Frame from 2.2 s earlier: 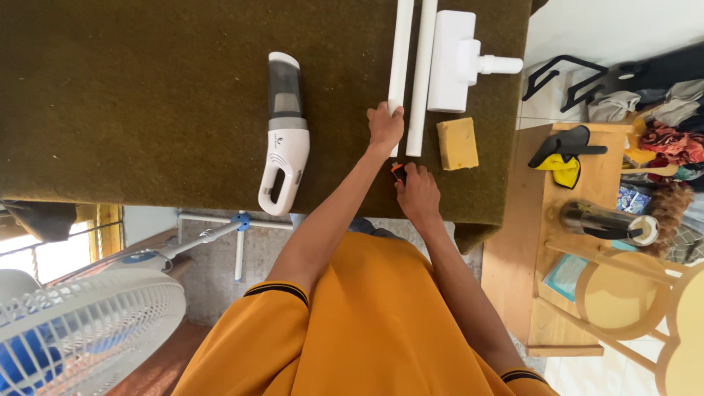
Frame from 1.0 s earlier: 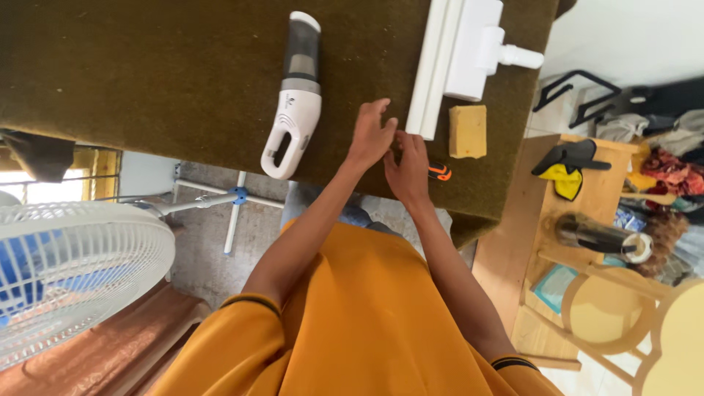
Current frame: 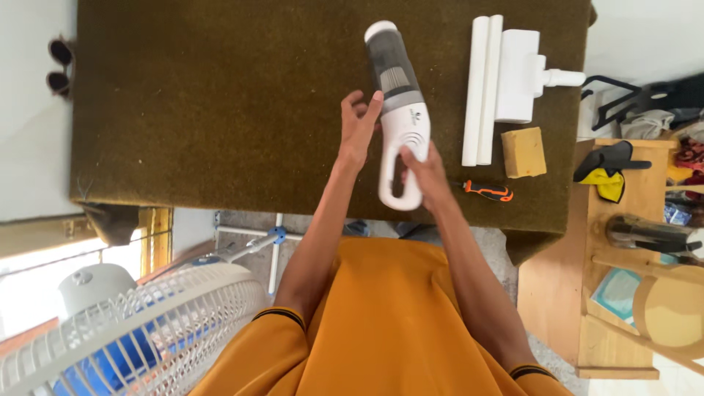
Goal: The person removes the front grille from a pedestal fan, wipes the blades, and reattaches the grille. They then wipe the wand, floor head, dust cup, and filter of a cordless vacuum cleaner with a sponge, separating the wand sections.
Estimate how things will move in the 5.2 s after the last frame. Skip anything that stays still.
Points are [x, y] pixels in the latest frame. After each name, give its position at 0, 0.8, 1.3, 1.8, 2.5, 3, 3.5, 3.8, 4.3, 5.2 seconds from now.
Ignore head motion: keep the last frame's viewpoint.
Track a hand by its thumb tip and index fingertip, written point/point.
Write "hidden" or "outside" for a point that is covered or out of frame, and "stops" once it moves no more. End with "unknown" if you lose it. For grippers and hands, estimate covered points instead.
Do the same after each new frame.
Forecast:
white handheld vacuum body: [405, 148] [422, 148] [420, 132] [425, 123] [427, 114] [432, 117] [410, 127] [411, 137] stops
translucent gray dust cup: [392, 65] [364, 70] [362, 55] [367, 49] [355, 39] [349, 41] [354, 78] [356, 89] [368, 90] [380, 89]
white pleated filter with black rim: [395, 80] [379, 86] [378, 71] [382, 68] [368, 48] [364, 49] [369, 88] [370, 99] [381, 99] [393, 100]
left hand: [380, 86]/[365, 81] [383, 79]/[379, 71] [375, 67]/[376, 61] [379, 65]/[386, 54] [360, 51]/[373, 38] [351, 50]/[366, 41] [354, 80]/[368, 81] [358, 91]/[370, 90] [368, 95]/[383, 88] [379, 93]/[395, 96]
right hand: [396, 139]/[404, 130] [408, 149]/[416, 132] [407, 134]/[411, 120] [410, 135]/[416, 119] [418, 135]/[420, 125] [425, 138]/[425, 133] [391, 135]/[399, 130] [383, 143]/[400, 128] [415, 129]/[423, 118] [413, 106]/[405, 121]

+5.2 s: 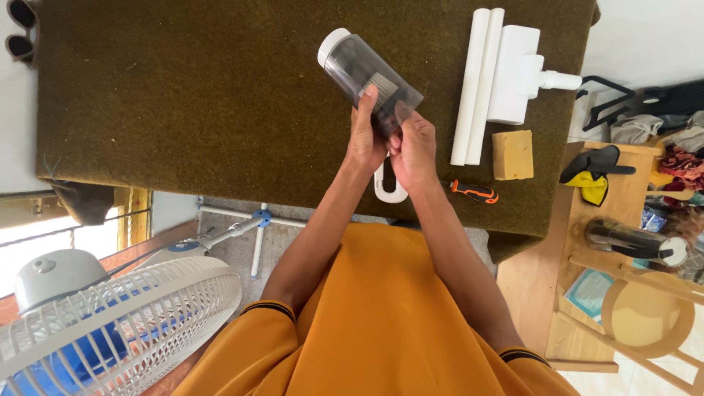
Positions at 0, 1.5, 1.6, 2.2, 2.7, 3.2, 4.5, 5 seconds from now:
translucent gray dust cup: [370, 80] [354, 97] [346, 92] [336, 94] [337, 103] stops
white pleated filter with black rim: [383, 92] [389, 103] [393, 103] [397, 115] [410, 120] [411, 140] [475, 130] [460, 119]
yellow sponge: [513, 155] [513, 155] [513, 155] [513, 155] [513, 155] [513, 155] [546, 119] [539, 103]
left hand: [368, 85]/[386, 88] [333, 75]/[377, 78] [332, 73]/[368, 79] [365, 102]/[314, 68] [348, 113]/[323, 79] [413, 158]/[404, 120] [473, 123]/[462, 115] [442, 106]/[459, 118]
right hand: [402, 102]/[393, 116] [393, 108]/[396, 115] [408, 110]/[401, 115] [410, 124]/[399, 123] [424, 132]/[416, 134] [430, 156]/[422, 161] [514, 139]/[551, 106] [513, 121]/[546, 88]

